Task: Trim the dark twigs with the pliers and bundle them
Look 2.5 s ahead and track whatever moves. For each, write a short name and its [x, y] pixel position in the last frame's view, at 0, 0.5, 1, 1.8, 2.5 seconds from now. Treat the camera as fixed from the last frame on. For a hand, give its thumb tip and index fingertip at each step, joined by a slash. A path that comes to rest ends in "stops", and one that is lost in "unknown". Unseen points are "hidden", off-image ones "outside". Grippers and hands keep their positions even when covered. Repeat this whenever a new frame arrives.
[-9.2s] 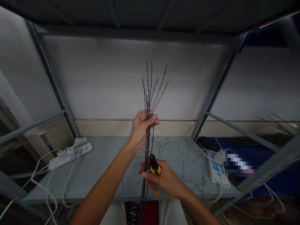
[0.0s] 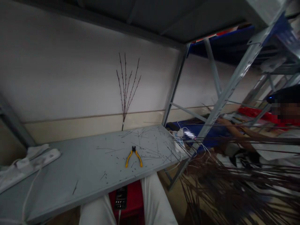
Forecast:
large bundle of dark twigs: hidden hidden [114, 151] [111, 149] [113, 143]

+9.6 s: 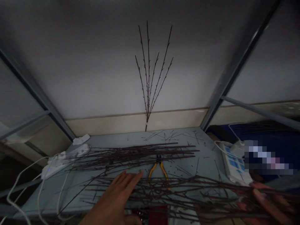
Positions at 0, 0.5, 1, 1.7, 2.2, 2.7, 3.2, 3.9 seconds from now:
small bunch of branching dark twigs: [171, 191] [159, 179] [144, 164] [147, 160] [150, 169] [151, 169] [156, 168] [153, 169]
branching dark twig sprig: hidden hidden hidden hidden [137, 180] [138, 178] [147, 182] [143, 182]

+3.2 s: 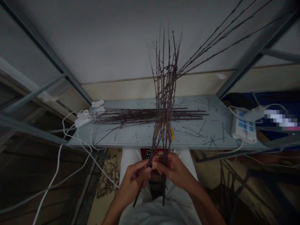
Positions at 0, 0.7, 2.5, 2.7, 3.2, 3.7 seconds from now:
small bunch of branching dark twigs: [165, 119] [163, 119] [159, 126] [159, 125] [152, 123] [154, 126]
branching dark twig sprig: [157, 128] [154, 128] [152, 134] [149, 131] [144, 130] [140, 129]
left hand: [151, 168]/[155, 162] [151, 170]/[151, 161] [147, 163]/[152, 175] [146, 163]/[150, 154] [142, 153]/[148, 153] [147, 152]/[148, 158]
right hand: [152, 162]/[153, 164] [149, 165]/[150, 169] [157, 165]/[162, 180] [151, 163]/[154, 172] [151, 156]/[149, 169] [160, 147]/[148, 160]

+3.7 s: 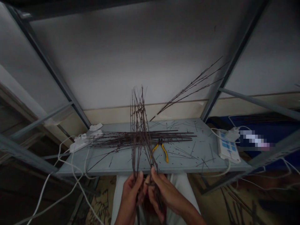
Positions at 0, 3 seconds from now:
small bunch of branching dark twigs: [148, 147] [157, 150]
left hand: [142, 173]/[143, 181] [151, 198]/[151, 185]
right hand: [153, 167]/[143, 183] [165, 161]/[152, 168]

